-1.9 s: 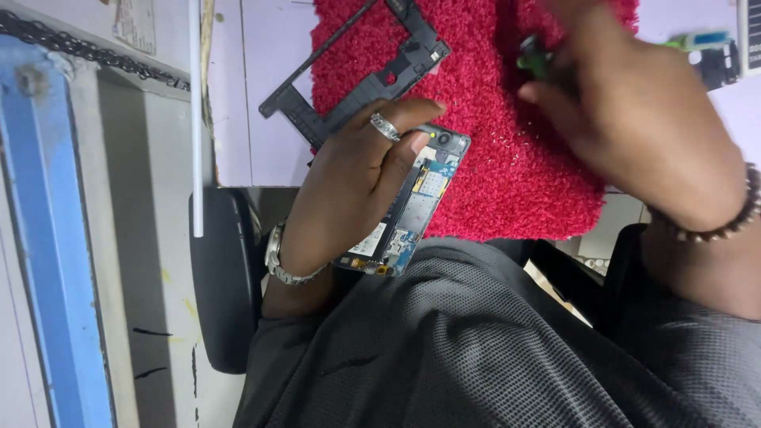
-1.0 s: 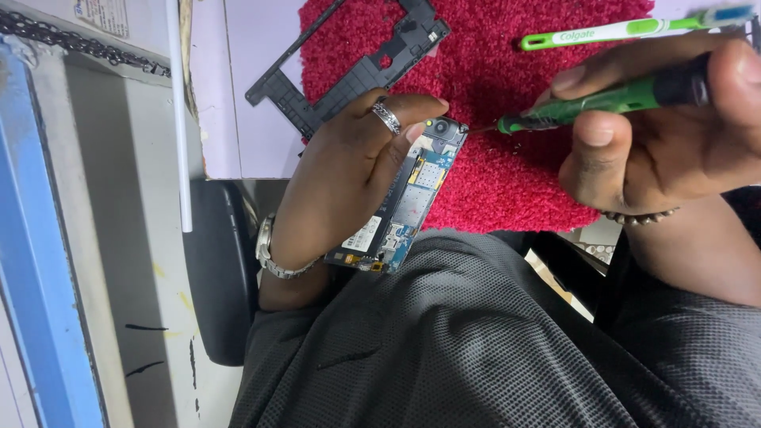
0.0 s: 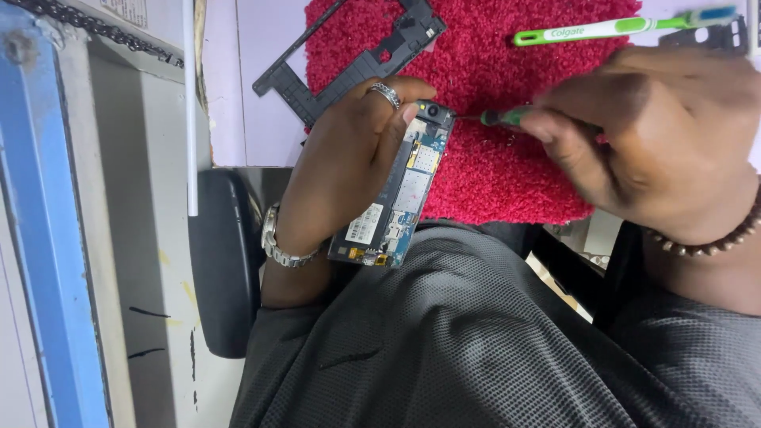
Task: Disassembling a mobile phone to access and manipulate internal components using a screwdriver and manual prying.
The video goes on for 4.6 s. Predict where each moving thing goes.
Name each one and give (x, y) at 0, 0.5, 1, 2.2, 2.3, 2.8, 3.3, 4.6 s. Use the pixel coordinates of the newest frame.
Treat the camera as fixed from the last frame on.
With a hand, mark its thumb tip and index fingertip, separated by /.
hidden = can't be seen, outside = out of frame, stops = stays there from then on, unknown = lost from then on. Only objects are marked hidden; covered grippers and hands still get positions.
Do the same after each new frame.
green screwdriver: (523, 118) (536, 120) (536, 123) (537, 125) (546, 124) (547, 120) (551, 112) (582, 54)
left hand: (411, 106)/(433, 91) (410, 105)/(423, 105) (411, 104)/(427, 93) (410, 108)/(416, 97) (411, 109)/(409, 114) (409, 109)/(411, 106) (410, 110)/(415, 100) (405, 110)/(420, 97)
right hand: (524, 121)/(543, 99) (534, 133)/(524, 94) (479, 175)/(548, 97) (497, 168)/(554, 113) (513, 122)/(521, 117) (516, 123)/(518, 119) (519, 117)/(541, 107) (473, 119)/(464, 79)

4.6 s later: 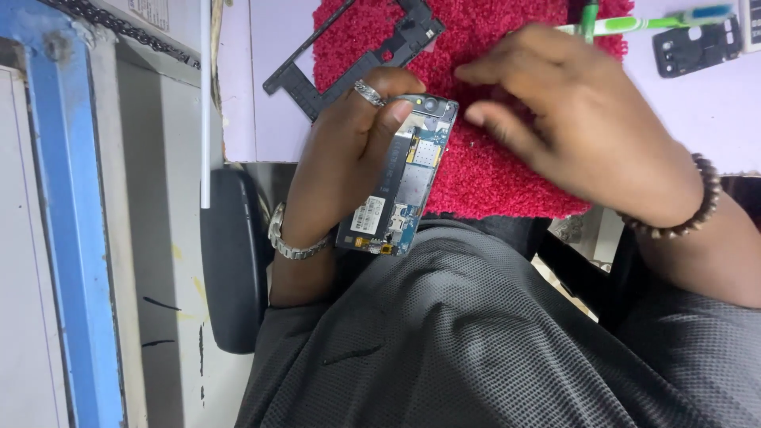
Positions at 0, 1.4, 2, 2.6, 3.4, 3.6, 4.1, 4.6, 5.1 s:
opened mobile phone: (397, 177) (394, 169) (402, 156) (401, 156) (419, 148) (434, 135) (443, 156) (452, 156) (445, 154)
strip of off-white tape: hidden hidden (396, 140) (406, 126) (418, 107) (436, 87) hidden hidden hidden
left hand: (404, 102)/(419, 92) (413, 117)/(411, 95) (382, 160)/(386, 90) (397, 186)/(389, 96) (407, 159)/(416, 96) (434, 144)/(427, 61) (457, 181)/(468, 110) (458, 183)/(447, 183) (451, 178)/(458, 96)
right hand: (469, 110)/(460, 73) (418, 150)/(434, 153) (439, 138)/(435, 144) (437, 141)/(433, 152) (459, 115)/(458, 120) (469, 98)/(493, 90) (456, 117)/(464, 83) (467, 124)/(473, 110) (467, 122)/(467, 114)

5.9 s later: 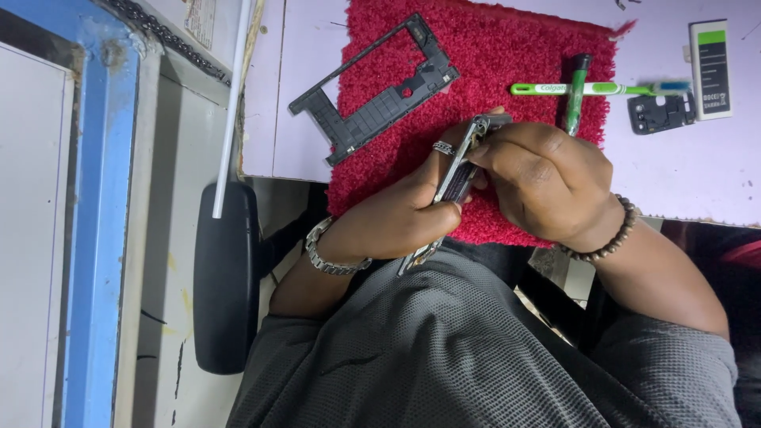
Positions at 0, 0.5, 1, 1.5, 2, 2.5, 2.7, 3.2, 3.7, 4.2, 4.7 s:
opened mobile phone: (455, 187) (454, 188) (453, 186) (448, 188) (447, 191) (447, 167) (438, 151) stops
strip of off-white tape: hidden hidden hidden hidden hidden (450, 115) (427, 105) (426, 109) (421, 113) stops
left hand: (442, 207)/(432, 221) (451, 213)/(459, 153) (438, 207)/(427, 216) (452, 207)/(481, 164) (461, 155)/(421, 176) (430, 125)/(444, 85) (420, 124)/(401, 60) (400, 137)/(411, 104) (405, 124)/(402, 118) (396, 119)/(397, 112) (402, 126)/(404, 122)
right hand: (496, 143)/(480, 152) (485, 157)/(484, 155) (493, 147)/(476, 151) (509, 129)/(489, 154) (508, 125)/(481, 146) (500, 111)/(540, 62) (449, 150)/(461, 97) (459, 141)/(453, 105) (457, 141)/(451, 108) (452, 143)/(447, 111) (455, 137)/(451, 108)

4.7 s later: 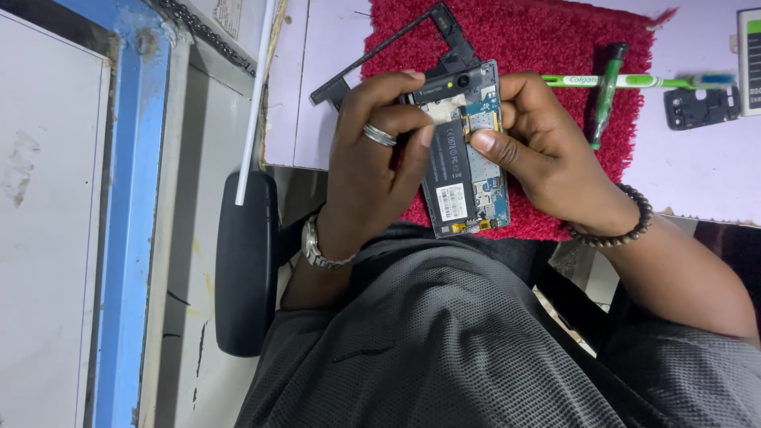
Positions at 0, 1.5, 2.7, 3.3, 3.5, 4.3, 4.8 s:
strip of off-white tape: (442, 109) (442, 111) (429, 108) (430, 104) (432, 111) (431, 100) (429, 101)
left hand: (424, 126)/(426, 121) (433, 119)/(435, 123) (424, 112)/(424, 98) (411, 117)/(427, 109) (427, 114)/(431, 103) (423, 109)/(419, 106) (420, 106)/(416, 119)
right hand: (478, 138)/(474, 107) (481, 139)/(479, 109) (450, 122)/(450, 96) (445, 107)/(444, 96) (455, 84)/(451, 85) (452, 103)/(448, 95) (453, 108)/(440, 108)

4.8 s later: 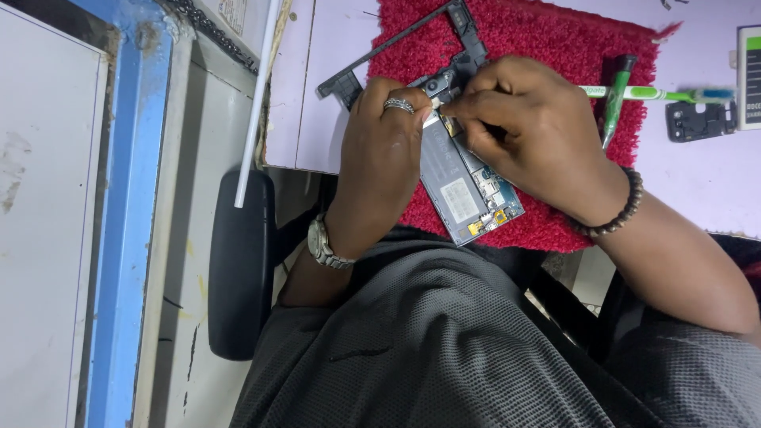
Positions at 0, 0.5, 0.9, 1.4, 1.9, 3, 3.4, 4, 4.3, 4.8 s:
opened mobile phone: (461, 159) (460, 158) (460, 157) (457, 158) (454, 158) (452, 157) (451, 156) (451, 156) (451, 156) (446, 160)
strip of off-white tape: (434, 103) (432, 103) (431, 102) (430, 104) (409, 101) (305, 73) (302, 70) (294, 80) (289, 85) (294, 102)
left hand: (425, 109)/(420, 121) (423, 108)/(420, 116) (422, 105)/(418, 113) (416, 106)/(400, 142) (392, 99)/(401, 102) (295, 85)/(294, 81) (297, 72)/(281, 65) (298, 112)/(300, 96) (307, 126)/(317, 100) (437, 200)/(449, 192)
right hand: (459, 112)/(447, 111) (464, 114)/(443, 115) (465, 113)/(453, 126) (462, 114)/(446, 119) (457, 122)/(440, 115) (461, 115)/(441, 113) (488, 97)/(455, 92) (455, 113)/(449, 109) (446, 132)/(447, 117) (441, 124)/(468, 140)

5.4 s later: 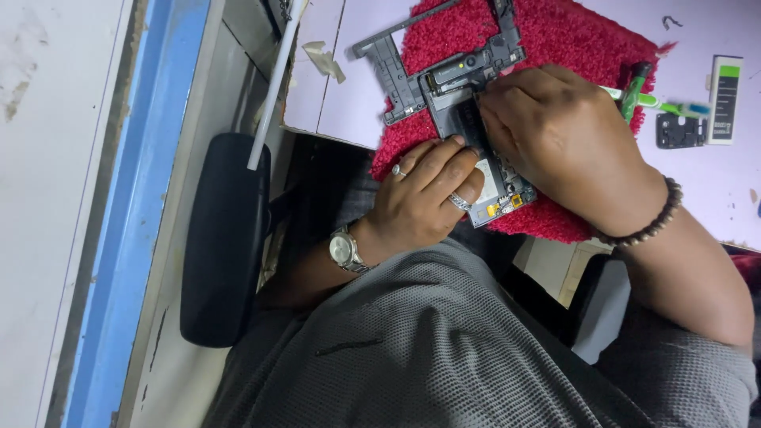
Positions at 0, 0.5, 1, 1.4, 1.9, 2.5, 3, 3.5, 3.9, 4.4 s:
opened mobile phone: (478, 139) (477, 139) (476, 139) (478, 138) (478, 133) (510, 148) (546, 172) (556, 159) (557, 154) (549, 153)
left hand: (472, 176)/(476, 176) (469, 180)/(479, 174) (472, 174)/(478, 177) (473, 178)/(478, 177) (483, 252)/(489, 217) (498, 219)/(500, 211) (545, 268)/(549, 254) unknown
right hand: (482, 104)/(487, 102) (484, 96)/(506, 116) (483, 86)/(506, 103) (508, 87)/(510, 89) (565, 211)/(582, 183) (592, 217)/(539, 158) (574, 189)/(561, 133) (585, 185)/(591, 117) (575, 178)/(579, 115) (569, 176)/(575, 113)

